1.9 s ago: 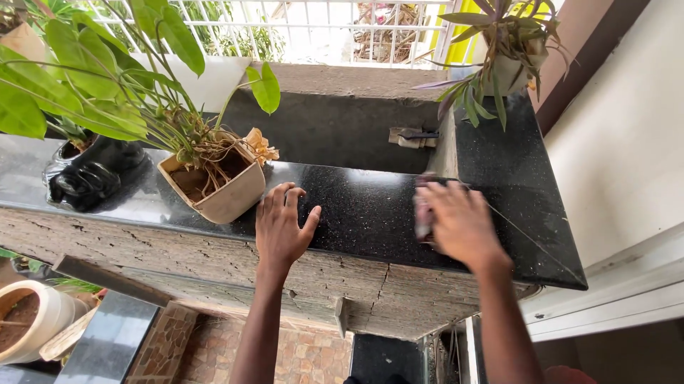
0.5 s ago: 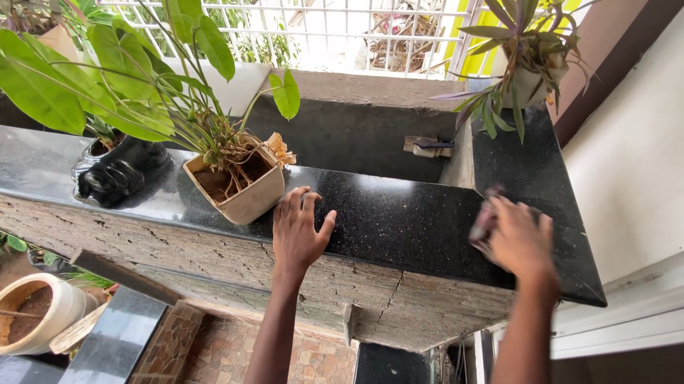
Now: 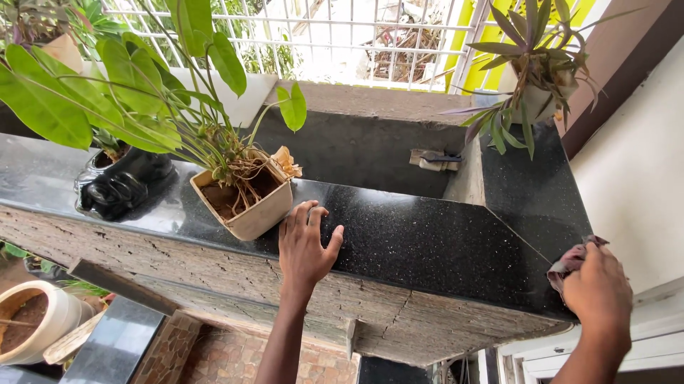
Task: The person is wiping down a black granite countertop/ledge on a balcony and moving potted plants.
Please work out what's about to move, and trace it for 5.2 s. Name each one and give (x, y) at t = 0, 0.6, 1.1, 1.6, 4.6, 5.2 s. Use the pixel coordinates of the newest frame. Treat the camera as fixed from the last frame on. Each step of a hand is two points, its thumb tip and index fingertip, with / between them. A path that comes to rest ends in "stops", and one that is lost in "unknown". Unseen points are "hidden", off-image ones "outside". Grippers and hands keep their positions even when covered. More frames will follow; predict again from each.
pinkish-grey cleaning cloth: (572, 265) (551, 281) (498, 233) (487, 284) (524, 263) (511, 225)
right hand: (584, 266)/(593, 239) (552, 288)/(563, 259) (493, 243)/(506, 216) (501, 295)/(499, 260) (514, 258)/(522, 253) (510, 237)/(515, 223)

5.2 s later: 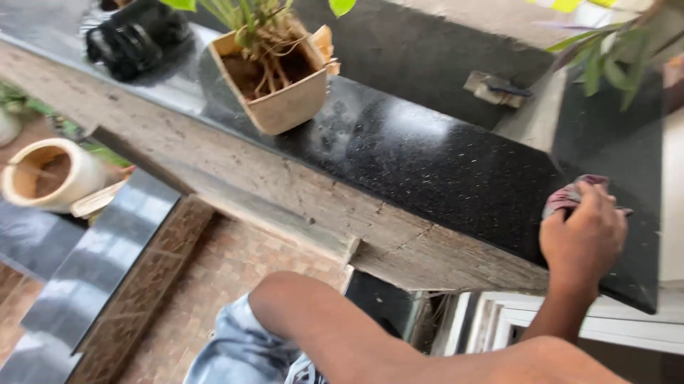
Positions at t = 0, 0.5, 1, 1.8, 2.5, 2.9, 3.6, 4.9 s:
pinkish-grey cleaning cloth: (572, 196) (558, 212) (578, 211) (617, 185) (632, 175) (582, 93) (618, 108) (571, 218)
right hand: (565, 209)/(577, 195) (549, 209)/(567, 197) (581, 218)/(606, 199) (608, 190)/(631, 157) (635, 170)/(649, 151) (590, 99)/(607, 85) (611, 106)/(644, 101) (562, 225)/(598, 199)

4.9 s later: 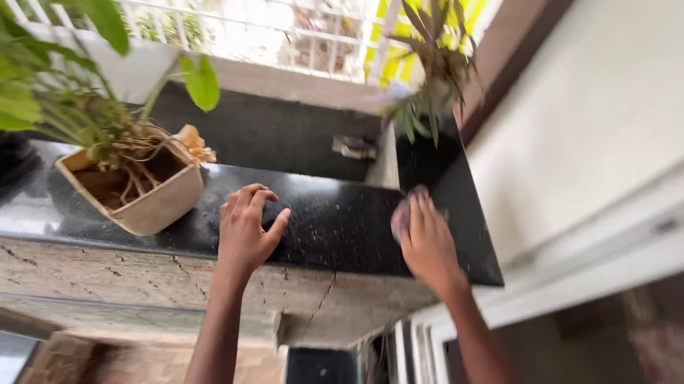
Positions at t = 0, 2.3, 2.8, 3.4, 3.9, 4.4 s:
pinkish-grey cleaning cloth: (407, 213) hidden (360, 202) (348, 198) (259, 202) (317, 185)

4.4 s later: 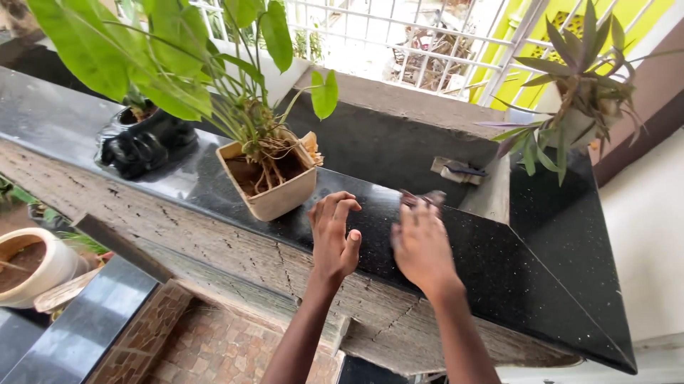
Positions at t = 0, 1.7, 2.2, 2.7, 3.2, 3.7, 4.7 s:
pinkish-grey cleaning cloth: (422, 205) hidden (380, 237) (572, 324) (417, 242) (431, 245) (413, 246)
left hand: (358, 226)/(356, 206) (379, 222)/(365, 216) (372, 228)/(360, 222) (376, 239)/(364, 232) (381, 250)/(360, 224) (355, 286)/(344, 240) (351, 275)/(338, 247)

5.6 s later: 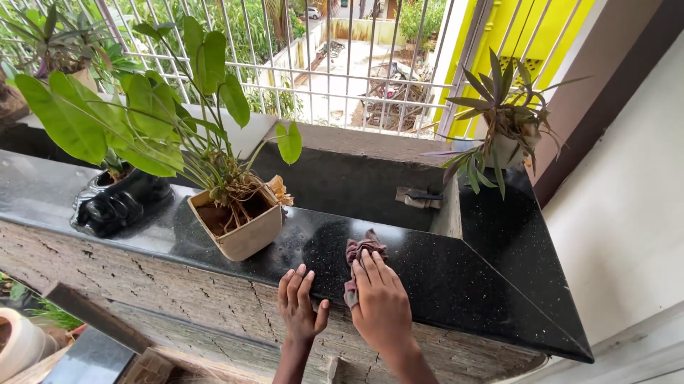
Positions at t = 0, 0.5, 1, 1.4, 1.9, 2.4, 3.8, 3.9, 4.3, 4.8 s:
pinkish-grey cleaning cloth: (362, 259) (504, 305) (390, 251) (377, 276) (471, 286) (348, 249) (398, 270) (486, 273) (482, 279) (541, 320)
right hand: (353, 284)/(360, 259) (498, 345)/(500, 306) (367, 267)/(379, 243) (371, 323)/(370, 282) (445, 309)/(464, 276) (331, 282)/(337, 246) (400, 306)/(399, 270) (468, 307)/(471, 272) (458, 295)/(480, 274) (541, 365)/(542, 328)

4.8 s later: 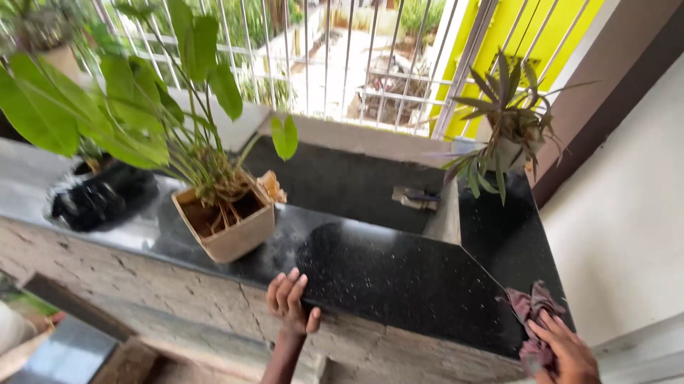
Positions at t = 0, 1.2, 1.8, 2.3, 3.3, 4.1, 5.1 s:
pinkish-grey cleaning cloth: (537, 317) (562, 331) (440, 245) (513, 306) (471, 252) (464, 274) (454, 280)
right hand: (535, 361)/(537, 325) (561, 367)/(556, 330) (436, 268)/(435, 239) (512, 337)/(509, 301) (460, 270)/(463, 244) (441, 298)/(448, 267) (451, 310)/(446, 276)

